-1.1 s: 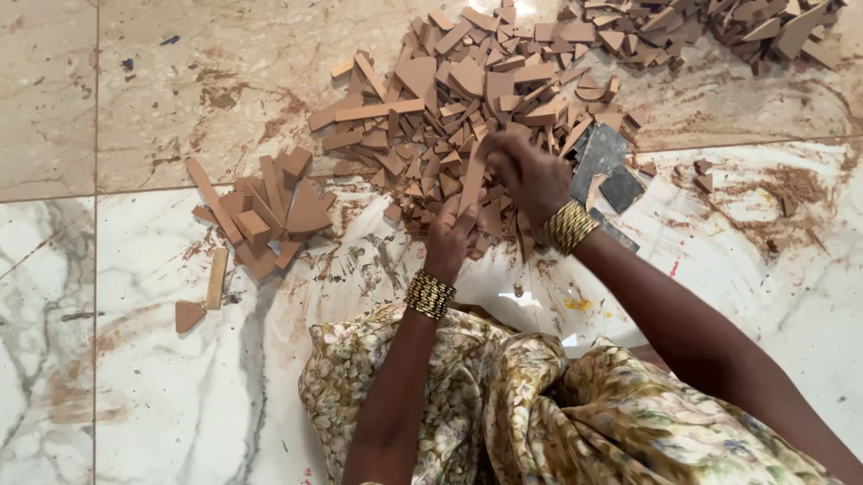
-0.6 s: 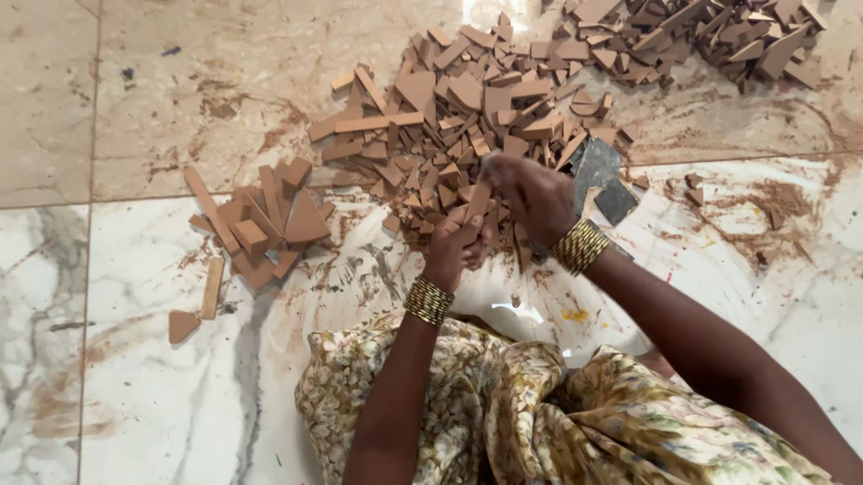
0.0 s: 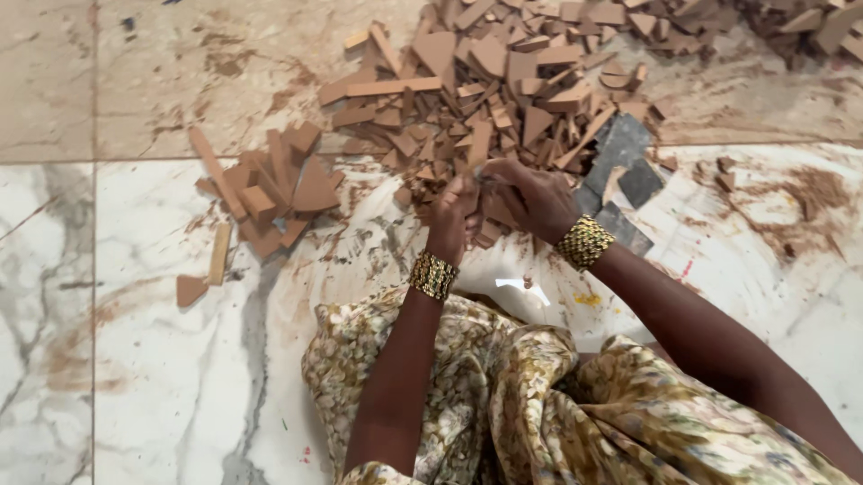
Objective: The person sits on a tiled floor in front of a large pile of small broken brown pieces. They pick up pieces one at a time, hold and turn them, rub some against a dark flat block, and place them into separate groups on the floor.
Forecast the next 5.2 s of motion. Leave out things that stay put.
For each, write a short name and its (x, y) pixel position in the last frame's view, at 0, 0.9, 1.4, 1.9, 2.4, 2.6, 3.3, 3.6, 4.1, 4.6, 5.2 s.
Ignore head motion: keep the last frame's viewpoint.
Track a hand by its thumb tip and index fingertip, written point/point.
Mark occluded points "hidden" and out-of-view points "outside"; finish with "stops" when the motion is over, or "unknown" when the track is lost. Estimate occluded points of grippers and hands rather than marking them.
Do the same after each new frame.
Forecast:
long brown strip: (476, 155) (218, 201) stops
dark flat sanding block: (488, 175) (524, 174) (492, 165) (486, 184) (475, 180) (471, 193) (473, 176) (468, 187) (468, 198) (480, 188) (504, 174)
small brown wedge piece: hidden hidden (457, 176) (477, 200) (473, 205) hidden hidden hidden hidden hidden (481, 184)
left hand: (472, 182)/(486, 188) (463, 210)/(452, 188) (452, 165)/(450, 168) (487, 212)/(486, 182) (468, 200)/(470, 168) (452, 184)/(472, 167) (459, 188)/(473, 171) (440, 181)/(473, 165) (420, 179)/(468, 163) (430, 183)/(476, 165) (474, 189)/(481, 167)
right hand: (496, 184)/(491, 168) (521, 182)/(522, 163) (495, 177)/(497, 155) (486, 180)/(491, 166) (482, 178)/(483, 165) (478, 183)/(477, 177) (482, 169)/(484, 160) (474, 181)/(475, 165) (474, 200)/(475, 188) (474, 199)/(485, 174) (496, 183)/(495, 179)

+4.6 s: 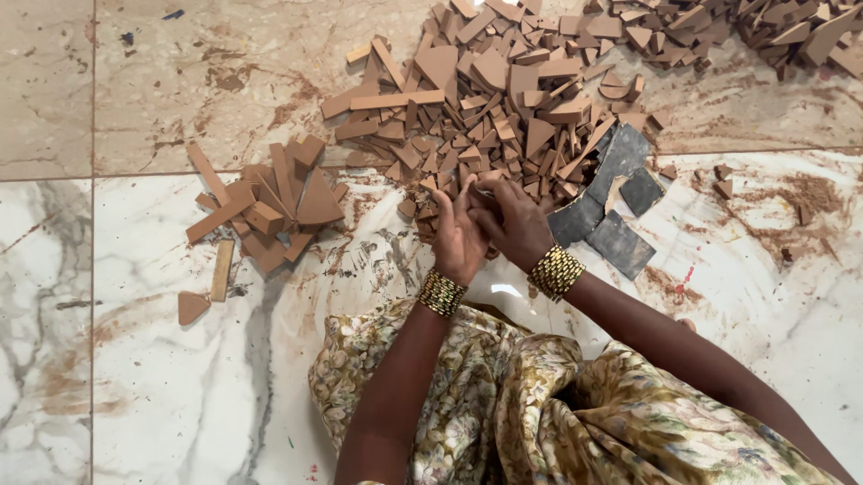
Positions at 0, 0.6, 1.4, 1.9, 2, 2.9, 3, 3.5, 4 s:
dark flat sanding block: (481, 198) (505, 184) (509, 184) (497, 188) (495, 187) (470, 226) (506, 199) (508, 197) (479, 214)
small brown wedge piece: hidden (482, 194) (466, 196) (484, 210) (484, 210) (406, 178) (355, 185) (317, 216) (317, 216)
brown triangular piece: (497, 219) (497, 219) (497, 219) (497, 219) (497, 219) (497, 219) (497, 219) (500, 226) (461, 228)
left hand: (431, 194)/(475, 175) (475, 199)/(481, 177) (465, 199)/(469, 180) (476, 203)/(485, 197) (476, 204)/(489, 200) (399, 183)/(411, 171) (337, 184)/(358, 169) (441, 197)/(453, 195) (429, 199)/(473, 187)
right hand: (475, 209)/(485, 184) (497, 193)/(495, 189) (502, 194)/(509, 186) (493, 198)/(507, 179) (492, 198)/(502, 178) (481, 226)/(473, 219) (503, 207)/(498, 203) (499, 219)/(503, 208) (480, 221)/(480, 210)

